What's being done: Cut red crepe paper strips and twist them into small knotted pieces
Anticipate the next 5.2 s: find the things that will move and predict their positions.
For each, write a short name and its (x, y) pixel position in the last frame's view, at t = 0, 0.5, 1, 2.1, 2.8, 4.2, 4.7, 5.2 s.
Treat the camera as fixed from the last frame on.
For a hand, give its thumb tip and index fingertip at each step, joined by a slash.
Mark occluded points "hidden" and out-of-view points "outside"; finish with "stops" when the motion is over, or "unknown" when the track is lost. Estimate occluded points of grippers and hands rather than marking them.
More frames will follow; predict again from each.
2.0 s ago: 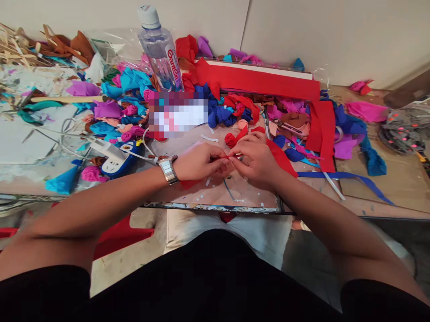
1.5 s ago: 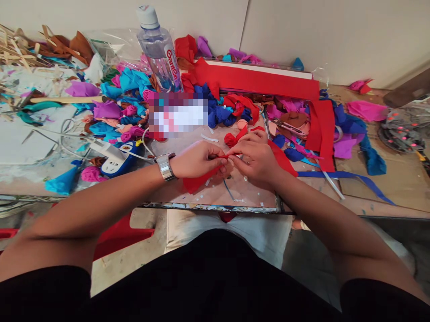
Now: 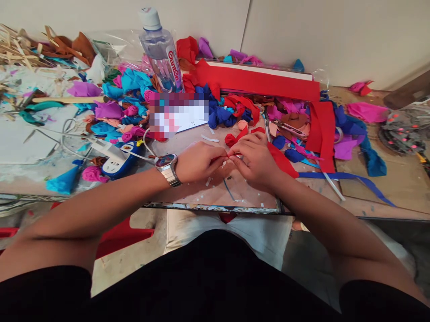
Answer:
red crepe paper strip: (228, 157) (227, 157) (227, 158) (223, 163) (226, 153) (227, 156) (227, 154) (235, 137)
left hand: (226, 159)/(223, 164) (228, 161)/(224, 166) (227, 164)/(221, 171) (234, 156)/(228, 170) (231, 158)/(228, 161) (229, 161)/(223, 168) (230, 144)/(227, 160) (227, 147)/(220, 126)
right hand: (231, 157)/(230, 158) (232, 156)/(231, 157) (234, 157)/(232, 160) (231, 159)/(228, 160) (232, 155)/(232, 156) (232, 156)/(232, 158) (237, 151)/(238, 154) (249, 138)/(250, 143)

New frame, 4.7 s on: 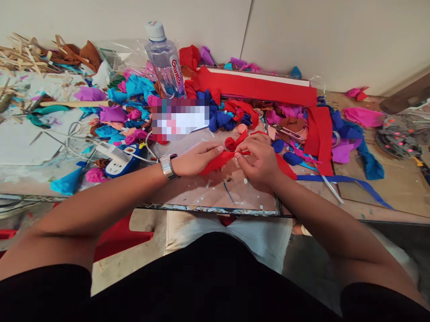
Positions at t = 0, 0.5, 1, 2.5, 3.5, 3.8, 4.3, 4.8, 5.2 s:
red crepe paper strip: (227, 157) (235, 140) (237, 140) (237, 143) (229, 159) (227, 160) (229, 159) (228, 156) (229, 161)
left hand: (230, 147)/(226, 162) (227, 150)/(221, 130) (226, 146)/(220, 135) (223, 151)/(227, 152) (235, 154)/(228, 170) (235, 155)/(224, 168) (239, 164)/(227, 174) (235, 161)/(227, 169) (235, 159)/(225, 172)
right hand: (237, 153)/(237, 157) (248, 141)/(249, 146) (253, 136)/(253, 141) (248, 141)/(248, 145) (234, 158)/(235, 161) (233, 157)/(235, 160) (233, 158)/(234, 161) (233, 155)/(233, 158) (229, 160)/(230, 161)

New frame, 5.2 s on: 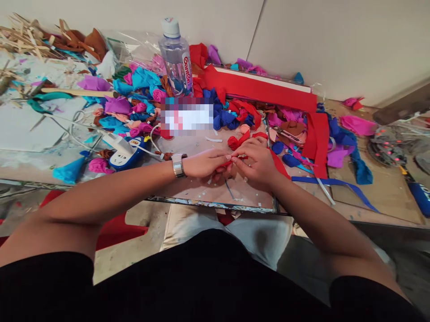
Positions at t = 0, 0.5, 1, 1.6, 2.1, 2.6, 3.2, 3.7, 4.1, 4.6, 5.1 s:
left hand: (238, 156)/(228, 169) (235, 153)/(228, 152) (232, 157)/(227, 163) (231, 156)/(224, 165) (230, 159)/(227, 163) (227, 158)/(224, 164) (231, 159)/(227, 166) (237, 162)/(228, 170) (238, 157)/(231, 167) (234, 155)/(229, 159) (232, 156)/(230, 159)

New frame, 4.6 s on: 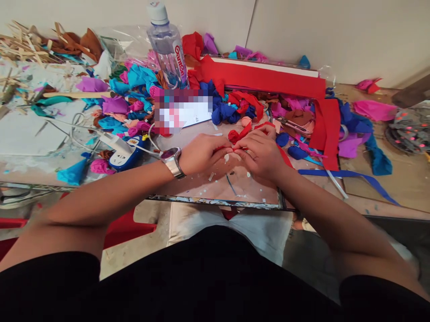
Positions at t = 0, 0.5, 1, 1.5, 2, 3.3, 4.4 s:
red crepe paper strip: (232, 148) (230, 150) (231, 148) (229, 151) (228, 157) (233, 148) (229, 150)
left hand: (234, 150)/(229, 154) (232, 151)/(231, 154) (234, 153)/(229, 159) (233, 155)/(230, 162) (240, 156)/(233, 163) (230, 151)/(231, 152) (236, 148)/(230, 158)

